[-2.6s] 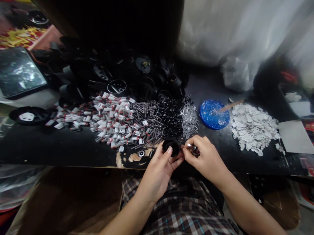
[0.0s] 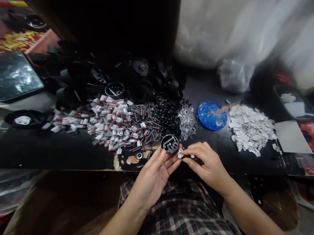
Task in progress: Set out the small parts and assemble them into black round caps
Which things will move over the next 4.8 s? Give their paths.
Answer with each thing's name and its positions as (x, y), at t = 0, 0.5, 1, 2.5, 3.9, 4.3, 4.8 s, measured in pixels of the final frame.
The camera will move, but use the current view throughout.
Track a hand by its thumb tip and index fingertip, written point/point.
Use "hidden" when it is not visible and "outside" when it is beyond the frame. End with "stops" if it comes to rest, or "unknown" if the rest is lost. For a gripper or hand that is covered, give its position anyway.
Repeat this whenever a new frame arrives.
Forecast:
black round cap: (170, 144) (175, 149) (176, 154) hidden hidden hidden hidden
black round cap: hidden hidden hidden (158, 145) (119, 152) (117, 147) (142, 147)
small metal-tipped hand tool: (196, 158) (191, 161) (189, 169) (175, 145) (150, 142) (151, 131) (174, 142)
left hand: (167, 149)/(172, 145) (175, 156)/(174, 146) (176, 155)/(171, 154) (152, 155)/(150, 143) (120, 152)/(121, 145) (118, 148)/(119, 139) (142, 147)/(145, 140)
right hand: (184, 158)/(181, 155) (185, 156)/(181, 156) (182, 161)/(178, 162) (162, 145)/(163, 145) (137, 140)/(134, 137) (143, 133)/(143, 132) (162, 142)/(161, 141)

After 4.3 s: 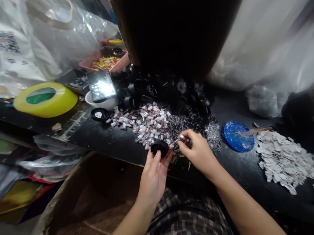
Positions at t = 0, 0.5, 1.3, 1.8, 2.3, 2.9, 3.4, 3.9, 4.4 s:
black round cap: (159, 148) (179, 152) (199, 157) (206, 159) (208, 161) (209, 163) (202, 173) (183, 155) (192, 157)
small metal-tipped hand tool: (186, 140) (206, 154) (260, 147) (260, 155) (241, 161) (241, 171) (227, 174) (198, 155) (216, 165)
small white part with red tip: hidden (191, 152) (250, 142) (239, 146) (220, 155) (220, 163) hidden hidden hidden
left hand: (161, 149)/(160, 141) (180, 152)/(181, 147) (201, 156)/(196, 149) (205, 156)/(204, 153) (208, 158)/(209, 157) (206, 164)/(208, 158) (201, 171)/(203, 167) (182, 153)/(183, 148) (192, 156)/(192, 153)
right hand: (179, 140)/(178, 140) (195, 152)/(194, 151) (253, 142)/(254, 144) (246, 147)/(245, 150) (225, 156)/(225, 158) (224, 165)/(225, 166) (214, 173)/(213, 177) (195, 154)/(195, 154) (203, 162)/(202, 160)

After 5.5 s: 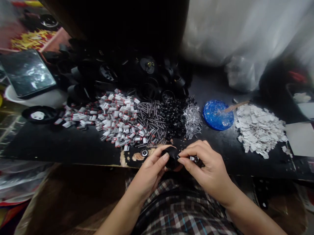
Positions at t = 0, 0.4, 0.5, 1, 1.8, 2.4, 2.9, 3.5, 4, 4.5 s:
black round cap: (171, 157) (172, 160) (172, 161) (171, 159) (169, 149) (173, 148) (174, 146) (180, 147) (184, 151) (186, 150)
small metal-tipped hand tool: (196, 160) (196, 155) (196, 155) (194, 161) (201, 144) (205, 137) (197, 148) (196, 154) (192, 158) (198, 159)
left hand: (170, 152)/(173, 147) (171, 155)/(174, 150) (171, 156)/(174, 152) (170, 152)/(172, 147) (167, 150)/(169, 143) (173, 147)/(172, 142) (175, 145)/(176, 141) (182, 154)/(180, 145) (185, 159)/(184, 149) (187, 157)/(186, 148)
right hand: (182, 158)/(181, 159) (181, 159)/(184, 160) (180, 160)/(184, 160) (184, 159)/(181, 158) (195, 147)/(193, 147) (200, 136)/(201, 140) (189, 148)/(190, 151) (189, 149)/(186, 152) (190, 153)/(188, 159) (195, 153)/(192, 158)

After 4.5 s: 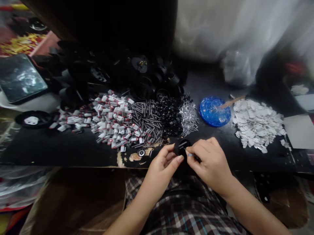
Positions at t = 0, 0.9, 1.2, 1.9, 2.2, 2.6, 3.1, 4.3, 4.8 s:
small metal-tipped hand tool: (194, 157) (242, 136) (230, 144) (200, 159) (198, 158) (193, 166) (190, 146) hidden (170, 164)
small flat white plate: hidden hidden (218, 140) (187, 150) (186, 149) (182, 153) hidden hidden hidden
left hand: (183, 155)/(182, 147) (182, 152)/(183, 143) (180, 150)/(181, 142) (180, 150)/(179, 143) (183, 154)/(182, 145) (179, 154)/(176, 152) (122, 186)/(120, 178) outside (46, 85)/(40, 70)
right hand: (191, 151)/(188, 156) (239, 133)/(239, 137) (220, 141)/(217, 143) (190, 154)/(188, 155) (190, 153)/(186, 154) (184, 162)/(181, 164) (187, 145)/(186, 147) unknown

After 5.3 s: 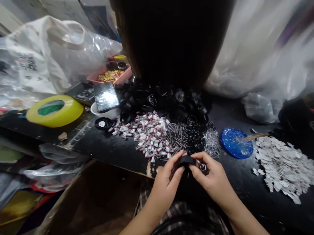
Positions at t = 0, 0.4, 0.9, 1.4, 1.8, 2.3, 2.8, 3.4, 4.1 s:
black round cap: (185, 162) (155, 159) (157, 152) (164, 154) (164, 159) (165, 154) (175, 158) (192, 164) (205, 163)
small metal-tipped hand tool: (203, 167) (177, 152) (179, 149) (186, 160) (186, 157) (193, 156) (204, 161) (256, 153) (247, 160)
small white part with red tip: hidden hidden hidden hidden hidden (184, 152) (188, 158) (245, 151) (229, 157)
left hand: (182, 167)/(183, 153) (154, 157)/(154, 153) (158, 151)/(156, 147) (165, 155)/(165, 150) (165, 159)/(164, 153) (165, 154)/(166, 149) (174, 157)/(174, 154) (192, 162)/(189, 157) (205, 160)/(205, 159)
right hand: (189, 165)/(187, 163) (172, 152)/(172, 149) (176, 147)/(175, 147) (178, 159)/(175, 157) (180, 157)/(177, 153) (185, 155)/(184, 156) (191, 159)/(189, 158) (252, 149)/(253, 151) (234, 156)/(234, 160)

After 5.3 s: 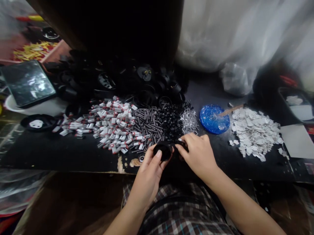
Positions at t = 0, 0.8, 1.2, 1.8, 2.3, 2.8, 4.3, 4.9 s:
black round cap: (162, 151) (166, 149) (166, 151) (171, 157) (172, 158) (170, 160) (166, 153) (170, 152)
small metal-tipped hand tool: (183, 144) (190, 153) (191, 155) (192, 161) (190, 163) (191, 166) (191, 142) (192, 154)
left hand: (161, 149)/(163, 145) (166, 149)/(167, 145) (165, 150)/(166, 147) (169, 152)/(172, 147) (170, 153)/(174, 148) (170, 155)/(173, 150) (166, 152)/(167, 146) (171, 151)/(171, 145)
right hand: (178, 144)/(180, 143) (182, 149)/(179, 148) (182, 152)/(178, 149) (181, 158)/(179, 155) (180, 161)/(179, 159) (182, 162)/(179, 162) (189, 142)/(188, 143) (184, 153)/(185, 156)

